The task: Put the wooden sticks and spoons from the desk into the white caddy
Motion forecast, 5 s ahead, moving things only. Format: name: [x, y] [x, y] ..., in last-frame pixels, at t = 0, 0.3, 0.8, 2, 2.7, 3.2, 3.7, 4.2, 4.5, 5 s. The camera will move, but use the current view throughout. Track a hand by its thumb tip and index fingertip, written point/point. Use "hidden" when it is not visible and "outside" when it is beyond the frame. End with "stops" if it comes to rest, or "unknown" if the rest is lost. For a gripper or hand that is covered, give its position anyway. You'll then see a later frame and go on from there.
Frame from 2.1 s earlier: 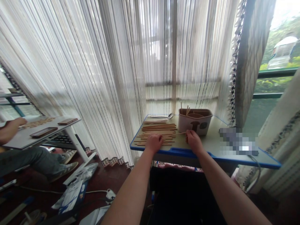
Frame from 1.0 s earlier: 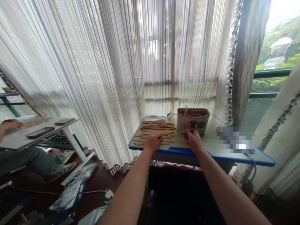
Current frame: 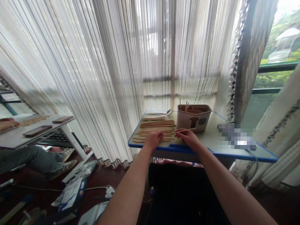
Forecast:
wooden stick: [183, 131] [183, 132] [187, 129] [180, 104] hidden hidden hidden hidden hidden hidden
wooden stick: hidden hidden hidden hidden hidden [170, 134] [183, 129] [180, 132] [181, 130] [182, 130]
right hand: [177, 133]/[175, 133] [174, 135]/[172, 135] [177, 132]/[176, 135] [180, 96]/[183, 100] [173, 136]/[173, 135] [176, 133]/[177, 135] [188, 124]/[187, 131] [174, 136]/[173, 135] [177, 133]/[174, 133] [180, 132]/[178, 132]

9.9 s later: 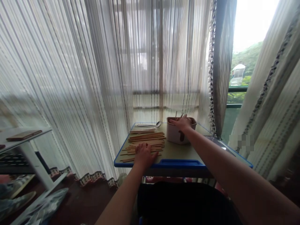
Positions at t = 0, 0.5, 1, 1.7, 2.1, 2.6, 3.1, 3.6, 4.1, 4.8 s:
wooden stick: hidden hidden hidden hidden hidden hidden hidden hidden [156, 152] [169, 143]
left hand: [157, 152]/[151, 148] [157, 152]/[151, 148] [157, 152]/[152, 149] [157, 152]/[153, 150] [156, 152]/[152, 150] [157, 152]/[152, 150] [150, 150]/[152, 147] [145, 151]/[149, 144] [148, 151]/[148, 151] [151, 150]/[151, 149]
right hand: [170, 120]/[185, 113] [166, 116]/[173, 111] [168, 116]/[168, 117] [167, 119]/[167, 119] [168, 123]/[166, 119] [170, 118]/[171, 120] [163, 151]/[161, 146] [160, 157]/[156, 150] [163, 152]/[162, 152] [173, 142]/[172, 141]

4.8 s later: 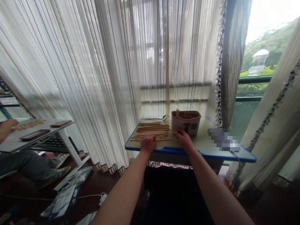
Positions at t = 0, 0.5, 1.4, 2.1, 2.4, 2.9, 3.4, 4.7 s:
wooden stick: [172, 133] [175, 131] [180, 129] [178, 104] [180, 101] [178, 111] hidden hidden
left hand: [155, 138]/[156, 137] [157, 137]/[158, 136] [160, 140]/[159, 134] [163, 141]/[156, 133] [163, 142]/[155, 132] [163, 142]/[154, 132] [159, 141]/[155, 136] [158, 140]/[157, 140]
right hand: [176, 132]/[175, 132] [178, 130]/[178, 130] [176, 130]/[175, 132] [174, 108]/[176, 109] [177, 105]/[179, 105] [175, 107]/[176, 107] [171, 128]/[169, 124] [174, 138]/[171, 136]

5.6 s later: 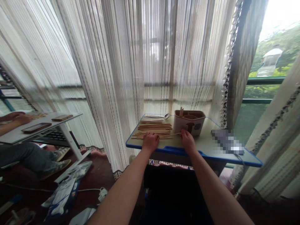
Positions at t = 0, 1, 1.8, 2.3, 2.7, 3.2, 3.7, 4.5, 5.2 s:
wooden stick: [177, 134] [178, 132] [192, 119] [182, 100] [180, 98] [179, 101] [180, 101] [177, 112] [180, 105]
left hand: [159, 137]/[159, 138] [161, 138]/[161, 138] [164, 132]/[163, 129] [168, 126]/[167, 124] [162, 126]/[163, 123] [163, 127]/[163, 125] [163, 127]/[164, 127] [161, 126]/[163, 126] [161, 126]/[162, 126]
right hand: [183, 130]/[180, 132] [175, 134]/[174, 133] [189, 119]/[187, 120] [179, 101]/[181, 104] [177, 99]/[178, 103] [177, 101]/[178, 105] [178, 102]/[177, 104] [174, 114]/[177, 111] [177, 102]/[178, 107]

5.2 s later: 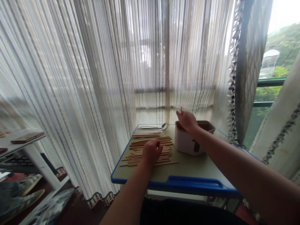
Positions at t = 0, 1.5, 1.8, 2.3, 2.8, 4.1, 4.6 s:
wooden stick: [165, 164] [169, 158] [183, 154] [185, 156] [186, 154] [187, 105] [188, 102]
left hand: [159, 145]/[160, 146] [162, 150]/[161, 146] [162, 158]/[162, 157] [165, 160]/[166, 160] [167, 161]/[167, 162] [161, 166]/[163, 158] [165, 162]/[163, 156]
right hand: [177, 112]/[179, 117] [179, 157]/[177, 156] [189, 150]/[187, 150] [192, 154]/[192, 149] [184, 156]/[180, 153] [187, 103]/[186, 107] [185, 104]/[186, 108]

